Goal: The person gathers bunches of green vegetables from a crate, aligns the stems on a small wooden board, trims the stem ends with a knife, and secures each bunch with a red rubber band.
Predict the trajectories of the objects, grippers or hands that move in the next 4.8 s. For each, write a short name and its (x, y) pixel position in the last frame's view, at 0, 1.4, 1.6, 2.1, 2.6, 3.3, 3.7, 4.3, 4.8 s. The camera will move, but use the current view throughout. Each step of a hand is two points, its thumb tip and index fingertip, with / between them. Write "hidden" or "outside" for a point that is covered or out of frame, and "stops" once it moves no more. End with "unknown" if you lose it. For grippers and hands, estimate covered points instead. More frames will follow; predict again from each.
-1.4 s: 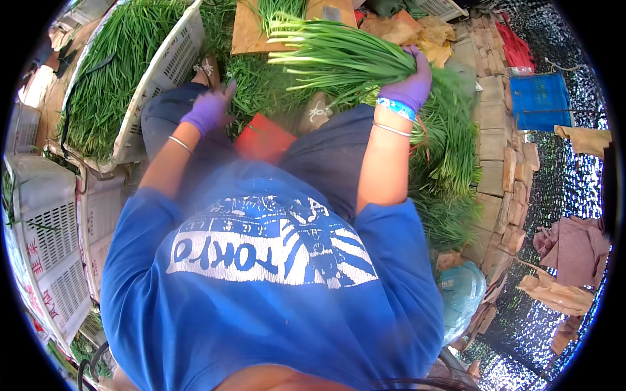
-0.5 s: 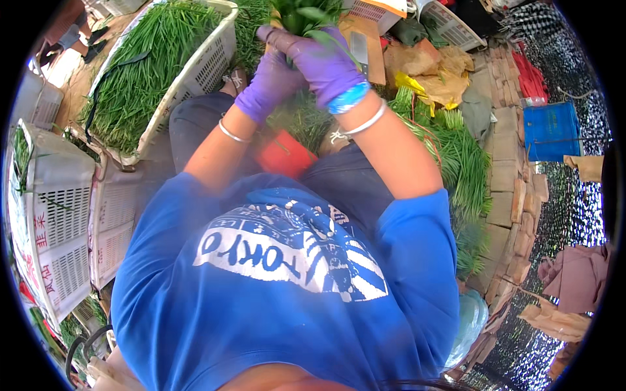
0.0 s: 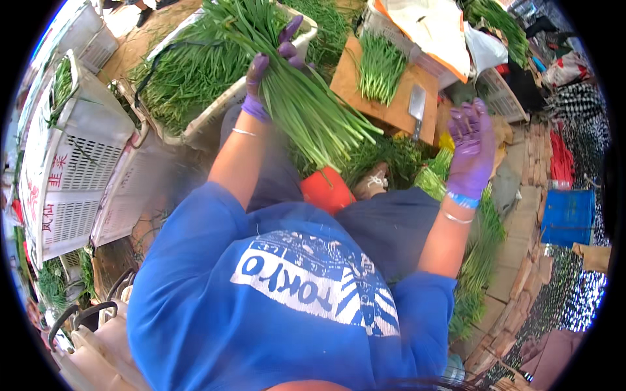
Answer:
bunch of green chives: (289, 88) (313, 114) (300, 104) (338, 119) (392, 146) (362, 80) (304, 33) (258, 70) (262, 82)
light blue plastic-wrapped bundle: (455, 369) (455, 369) (455, 369) (455, 369) (443, 385) (449, 387) (492, 317) (461, 303) (449, 301)
left hand: (262, 58)/(299, 31) (309, 82)/(319, 70) (303, 77)/(319, 66) (454, 182)/(462, 172) (460, 168)/(463, 156) (407, 44)/(405, 38) (298, 11)/(308, 10) (242, 44)/(243, 28) (259, 54)/(260, 36)
right hand: (484, 117)/(475, 101) (357, 151)/(362, 135) (354, 174)/(358, 167) (480, 301)/(491, 303) (431, 388)/outside (447, 383)/outside (523, 385)/(519, 388) (493, 304)/(488, 309) (428, 281)/(445, 278)

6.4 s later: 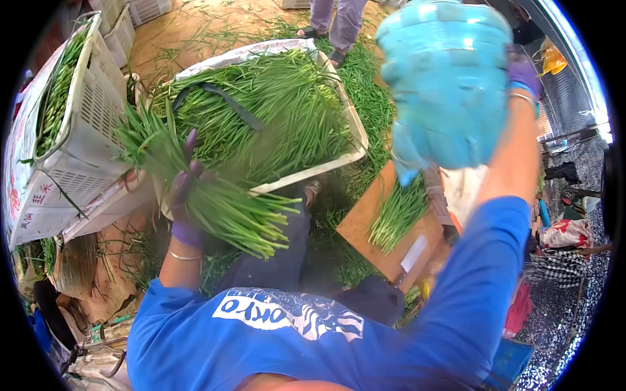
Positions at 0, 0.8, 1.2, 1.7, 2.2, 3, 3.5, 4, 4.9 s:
bunch of green chives: (207, 195) (302, 266) (366, 286) (382, 298) (372, 298) (362, 301) (370, 307) (359, 296) (349, 292)
light blue plastic-wrapped bundle: (445, 86) (409, 147) stops
left hand: (186, 178)/(192, 137) (324, 273)/(342, 213) (402, 281)/(409, 263) (407, 273)/(404, 267) (332, 313)/(327, 307) (321, 319)/(320, 313) (326, 297)/(330, 287) (335, 291)/(332, 292) (312, 283)/(315, 275)
right hand: (500, 49)/(511, 45) (365, 305)/(370, 250) (336, 320)/(335, 289) (339, 327)/(335, 296) (328, 321)/(329, 297) (332, 320)/(333, 292) (345, 322)/(349, 301) (325, 309)/(324, 303) (319, 302)/(317, 293)

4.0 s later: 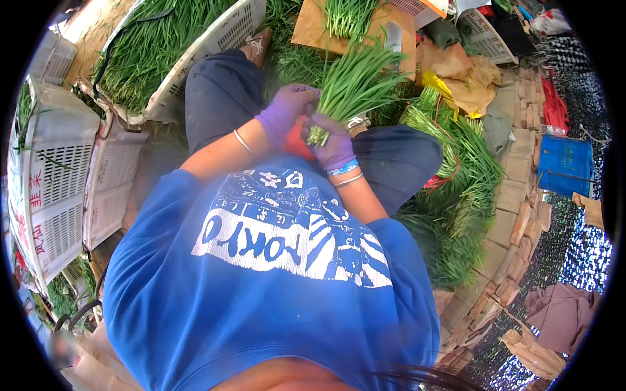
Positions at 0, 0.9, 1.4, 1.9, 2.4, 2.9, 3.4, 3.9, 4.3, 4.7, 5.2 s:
bunch of green chives: (350, 86) (350, 105) (390, 96) (311, 74) (290, 67) (226, 71) outside hidden outside (405, 38) (338, 52)
left hand: (321, 93)/(321, 99) (310, 118)/(309, 110) (305, 132)/(309, 126) (305, 62)/(340, 53) (297, 51)/(310, 30) (196, 45)/(213, 26) outside unknown
right hand: (321, 118)/(316, 112) (320, 125)/(313, 117) (360, 119)/(356, 105) (299, 138)/(290, 131) (305, 100)/(313, 77) (380, 112)/(380, 99) (285, 85)/(257, 64) (321, 41)/(304, 18) (334, 21)/outside (367, 43)/(370, 30) (330, 17)/(334, 6)

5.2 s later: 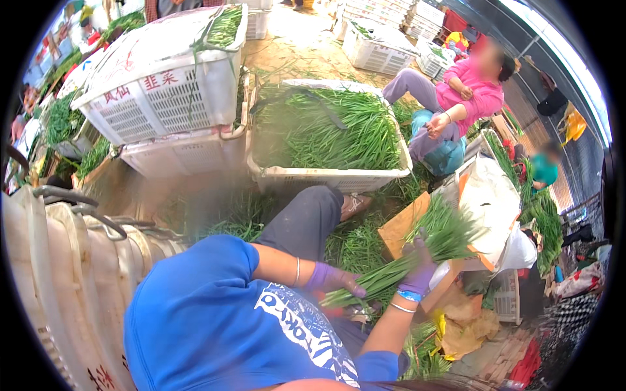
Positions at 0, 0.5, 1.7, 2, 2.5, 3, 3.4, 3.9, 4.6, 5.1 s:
bunch of green chives: (406, 266) (396, 226) (386, 263) (389, 262) (388, 218) (393, 229) (394, 238) (391, 249) (384, 250) (383, 245)
left hand: (365, 298)/(380, 296) (348, 274)/(368, 265) (331, 289)/(346, 284) (337, 293)/(349, 289) (345, 197)/(360, 177) (341, 181)/(369, 176) (362, 190)/(383, 191) (375, 186)/(402, 203) (370, 188)/(395, 204) (370, 179)/(396, 200)
right hand: (421, 241)/(428, 233) (455, 273)/(468, 259) (457, 296)/(459, 285) (420, 274)/(427, 270) (379, 305)/(394, 294) (455, 297)/(475, 285) (457, 288)/(467, 273) (438, 255)/(440, 245) (450, 276)/(448, 272) (428, 276)/(422, 277)

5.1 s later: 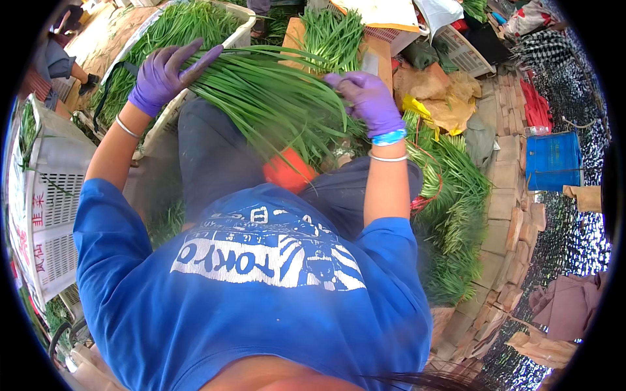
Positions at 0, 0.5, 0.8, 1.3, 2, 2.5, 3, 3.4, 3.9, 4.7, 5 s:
bunch of green chives: (264, 93) (277, 108) (270, 112) (271, 106) (305, 55) (328, 69) (346, 46) (341, 41) (337, 46) (324, 63) (322, 65)
second bunch of green chives: (333, 39) (333, 39) (333, 39) (333, 39) (333, 39) (333, 39) (333, 39) (333, 39) (344, 6) (351, 26) (359, 29)
left hand: (196, 61)/(226, 50) (216, 73)/(249, 67) (207, 72)/(245, 72) (209, 68)/(231, 55) (318, 86)/(318, 82) (326, 110)/(328, 106) outside (298, 45)/(286, 51) (347, 68)/(312, 44) (333, 93)/(301, 71) (321, 90)/(306, 76)
right hand: (339, 77)/(339, 84) (377, 93)/(367, 92) (368, 71)/(355, 69) (376, 85)/(374, 83) (325, 89)/(308, 85) (306, 121)/(308, 118) (332, 94)/(333, 94) (335, 65)/(334, 68) (345, 74)/(348, 83) (334, 84)/(328, 92) (325, 75)/(317, 86)

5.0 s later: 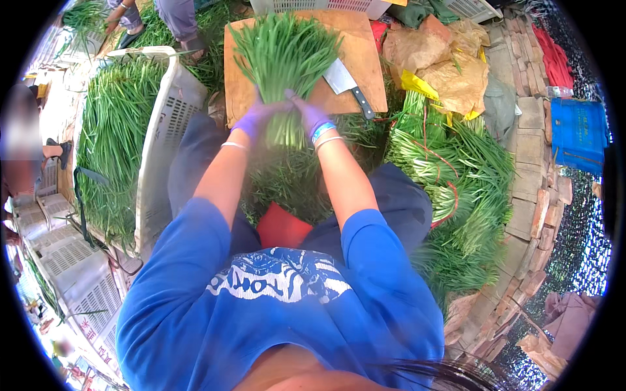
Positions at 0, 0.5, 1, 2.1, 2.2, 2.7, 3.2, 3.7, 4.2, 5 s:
bunch of green chives: (282, 73) (267, 96) (225, 47) (281, 89) (274, 88) (283, 90) (287, 99) (290, 89) (291, 94) (293, 101)
second bunch of green chives: (282, 73) (273, 104) (287, 40) (292, 90) (284, 89) (288, 93) (285, 101) (284, 94) (286, 98) (288, 104)
left hand: (290, 108)/(268, 91) (268, 122)/(269, 116) (263, 89)/(268, 64) (275, 95)/(248, 79) (284, 96)/(239, 81) (300, 99)/(248, 73) (306, 100)/(251, 75) (308, 98)/(254, 73) unknown
right hand: (287, 92)/(286, 99) (276, 115)/(269, 114) (269, 105)/(271, 55) (313, 84)/(304, 84) (309, 82)/(305, 85) (310, 121)/(321, 100) (302, 154)/(301, 150) (293, 124)/(300, 131) (286, 164)/(289, 156) (295, 150)/(306, 150)

